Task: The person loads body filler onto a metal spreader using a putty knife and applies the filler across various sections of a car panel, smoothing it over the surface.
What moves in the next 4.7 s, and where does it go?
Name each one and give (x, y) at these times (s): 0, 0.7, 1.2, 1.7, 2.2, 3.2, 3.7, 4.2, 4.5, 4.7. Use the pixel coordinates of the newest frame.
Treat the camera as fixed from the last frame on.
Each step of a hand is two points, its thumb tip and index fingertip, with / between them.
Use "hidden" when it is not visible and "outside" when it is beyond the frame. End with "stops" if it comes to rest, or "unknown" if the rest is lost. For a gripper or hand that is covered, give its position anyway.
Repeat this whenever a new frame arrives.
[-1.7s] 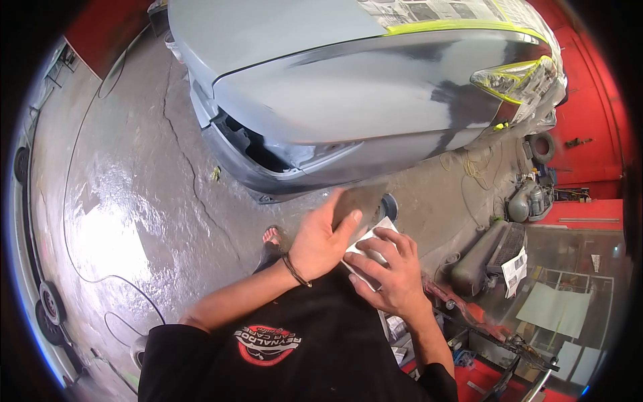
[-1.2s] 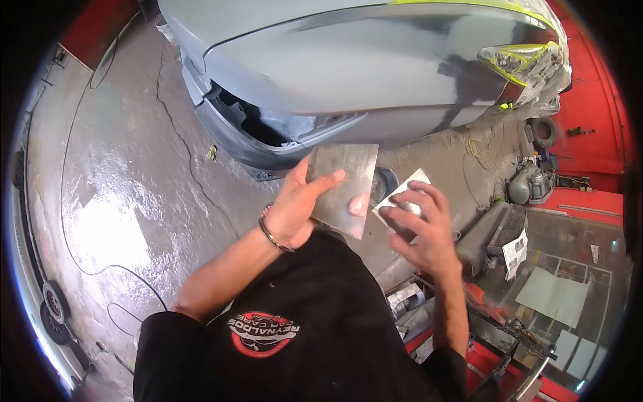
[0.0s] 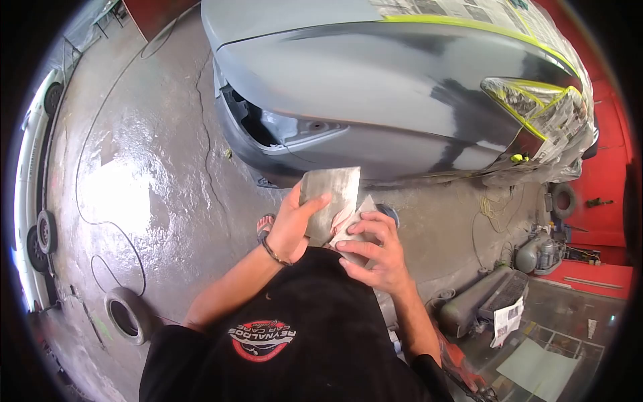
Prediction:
large metal spreader plate with pink filler: (331, 203) (362, 228) (355, 220) (340, 161) (355, 195) (365, 197) (308, 131) (272, 90) (260, 102) (271, 104)
small metal putty knife: (356, 232) (391, 259) (413, 223) (358, 230) (377, 222) (359, 173) (348, 147) (315, 93) (302, 105) (314, 112)
left hand: (328, 194)/(332, 178) (364, 226)/(354, 205) (355, 210)/(354, 190) (339, 154)/(340, 137) (347, 200)/(363, 189) (360, 186)/(369, 168) (300, 123)/(304, 99) (255, 75)/(267, 61) (244, 92)/(261, 70) (256, 92)/(265, 70)
right hand: (346, 261)/(342, 245) (385, 284)/(378, 273) (404, 243)/(400, 226) (339, 261)/(340, 236) (357, 244)/(359, 219) (420, 206)/(402, 182) (339, 317)/(333, 314) (292, 310)/(275, 300) (316, 319)/(298, 315) (343, 339)/(322, 337)

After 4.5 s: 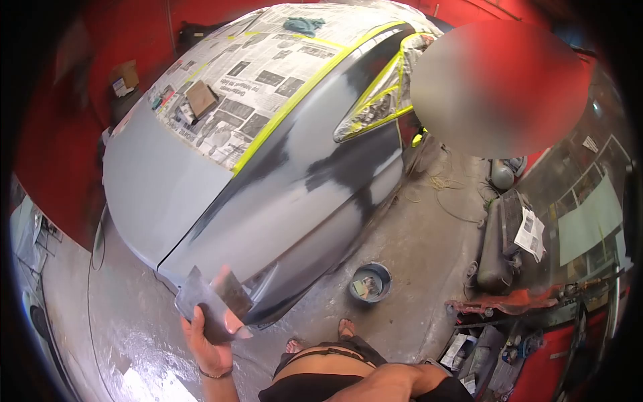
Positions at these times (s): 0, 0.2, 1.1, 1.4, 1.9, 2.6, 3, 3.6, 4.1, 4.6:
large metal spreader plate with pink filler: (210, 308) (216, 303) (306, 323) (255, 309) (250, 304) (213, 342) (208, 344) (207, 337) stops
small metal putty knife: (232, 291) (242, 289) (371, 284) (374, 241) (272, 315) (248, 258) (241, 250) (232, 244) (229, 250) (230, 249)
left hand: (197, 311)/(194, 286) (203, 305)/(196, 282) (297, 318)/(301, 299) (239, 303)/(241, 285) (236, 296)/(238, 277) (199, 342)/(199, 329) (195, 344)/(195, 332) (193, 336)/(192, 322) stops
right hand: (348, 396)/(338, 401) (377, 394)/(365, 401) (385, 290)/(371, 272) (408, 241)/(387, 221) (286, 340)/(265, 337) (256, 263)/(232, 257) (243, 260)/(224, 253) (244, 254)/(217, 247) (242, 258)/(216, 252) (245, 260)/(216, 250)

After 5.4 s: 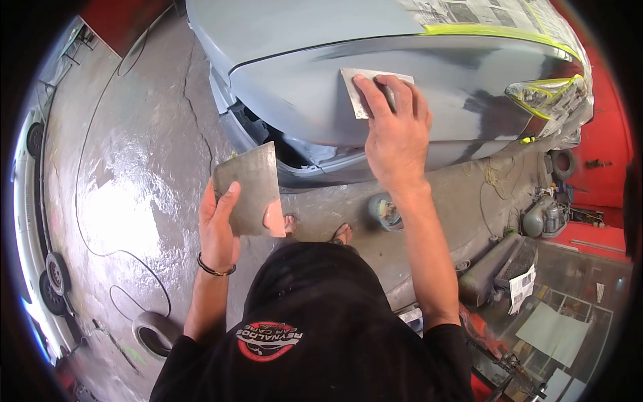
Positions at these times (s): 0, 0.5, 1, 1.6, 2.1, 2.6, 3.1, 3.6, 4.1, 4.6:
large metal spreader plate with pink filler: (249, 191) (251, 188) (259, 194) (263, 198) (266, 195) (278, 200) (275, 196) (279, 205) (320, 179) (243, 167)
small metal putty knife: (377, 93) (383, 102) (370, 165) (383, 89) (369, 154) (399, 101) (381, 167) (401, 138) (350, 213) (391, 99)
left hand: (230, 184)/(235, 165) (233, 181)/(238, 163) (240, 184)/(245, 167) (243, 191)/(250, 171) (247, 186)/(253, 165) (258, 190)/(265, 170) (254, 188)/(261, 168) (259, 195)/(267, 175) (313, 172)/(313, 154) (218, 168)/(223, 145)
right hand: (377, 114)/(359, 82) (386, 126)/(366, 89) (371, 179)/(355, 154) (387, 111)/(366, 79) (373, 169)/(356, 144) (399, 119)/(388, 89) (385, 185)/(372, 158) (403, 154)/(391, 127) (343, 240)/(340, 224) (390, 125)/(368, 88)

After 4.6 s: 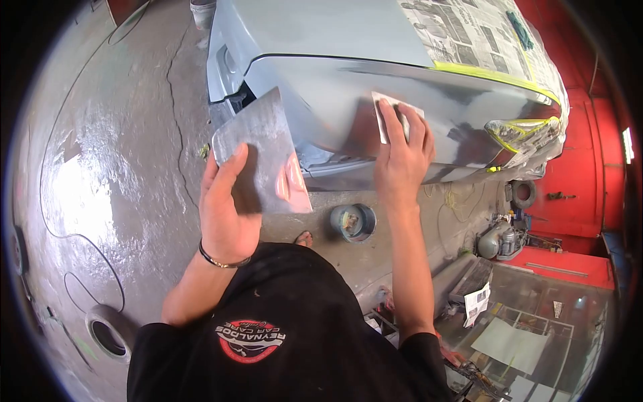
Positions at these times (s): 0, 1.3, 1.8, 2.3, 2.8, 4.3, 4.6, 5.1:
large metal spreader plate with pink filler: (262, 156) (275, 183) (275, 179) (277, 188) (306, 188) (315, 241) (324, 243) (329, 240)
small metal putty knife: (398, 120) (403, 115) (388, 159) (445, 123) (438, 144) (437, 162) (430, 144) (431, 143)
left hand: (238, 151)/(243, 130) (253, 175)/(258, 153) (251, 172)/(257, 152) (258, 182)/(260, 160) (290, 179)/(290, 162) (307, 238)/(297, 223) (316, 241)/(310, 226) (321, 239)/(315, 222)
right hand: (390, 142)/(383, 106) (399, 136)/(390, 104) (385, 176)/(376, 144) (441, 141)/(445, 113) (439, 163)/(441, 133) (433, 176)/(437, 150) (423, 154)/(428, 133) (429, 156)/(430, 135)

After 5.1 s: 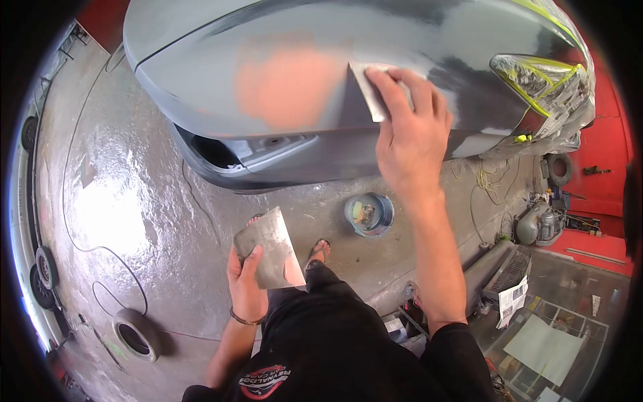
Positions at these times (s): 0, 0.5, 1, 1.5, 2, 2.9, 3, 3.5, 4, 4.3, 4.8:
large metal spreader plate with pink filler: (268, 250) (255, 248) (256, 248) (256, 253) (256, 256) (264, 258) stops
small metal putty knife: (384, 92) (373, 104) (391, 66) (371, 160) (377, 97) (419, 68) (415, 70) (392, 153) (392, 58) (379, 87) (362, 163)
left hand: (255, 249)/(252, 228) (242, 248)/(239, 230) (243, 247)/(240, 229) (242, 252)/(241, 234) (242, 255)/(240, 237) (249, 258)/(246, 237) (248, 256)/(246, 236) (254, 255)/(252, 235) (247, 256)/(245, 234) stops
right hand: (390, 115)/(373, 77) (388, 127)/(369, 86) (396, 93)/(376, 51) (368, 174)/(352, 145) (373, 118)/(355, 82) (415, 90)/(412, 54) (411, 92)/(405, 58) (387, 163)/(385, 139) (405, 80)/(385, 46) (392, 106)/(371, 77) (355, 170)/(345, 152)

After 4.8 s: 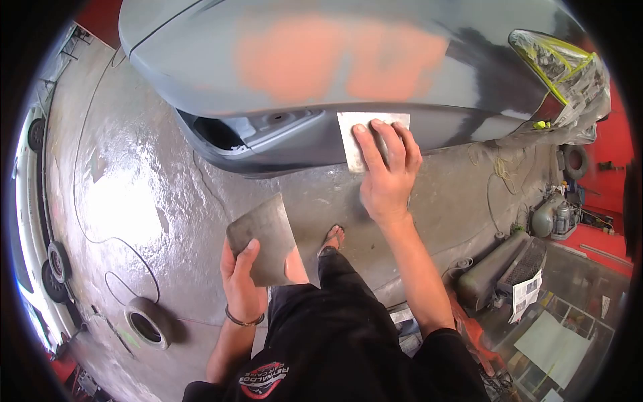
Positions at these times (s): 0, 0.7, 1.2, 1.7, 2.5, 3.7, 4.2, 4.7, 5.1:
large metal spreader plate with pink filler: (267, 243) (270, 243) (280, 245) (280, 244) (277, 251) (378, 260) (398, 213) (516, 176) (551, 136)
small metal putty knife: (374, 141) (388, 77) (438, 60) (416, 103) (416, 123) (406, 277) (398, 299) (530, 198) (535, 150)
left hand: (251, 244)/(249, 223) (256, 241)/(255, 220) (264, 244)/(262, 222) (265, 242)/(265, 218) (259, 251)/(257, 225) (392, 254)/(407, 230) (405, 195)/(416, 169) (527, 169)/(527, 151) (562, 135)/(542, 84)
right hand: (367, 149)/(355, 129) (387, 100)/(366, 63) (442, 76)/(430, 42) (413, 116)/(401, 90) (413, 135)/(404, 110) (369, 300)/(373, 277) (354, 311)/(369, 322) (515, 215)/(528, 196) (533, 162)/(538, 138)

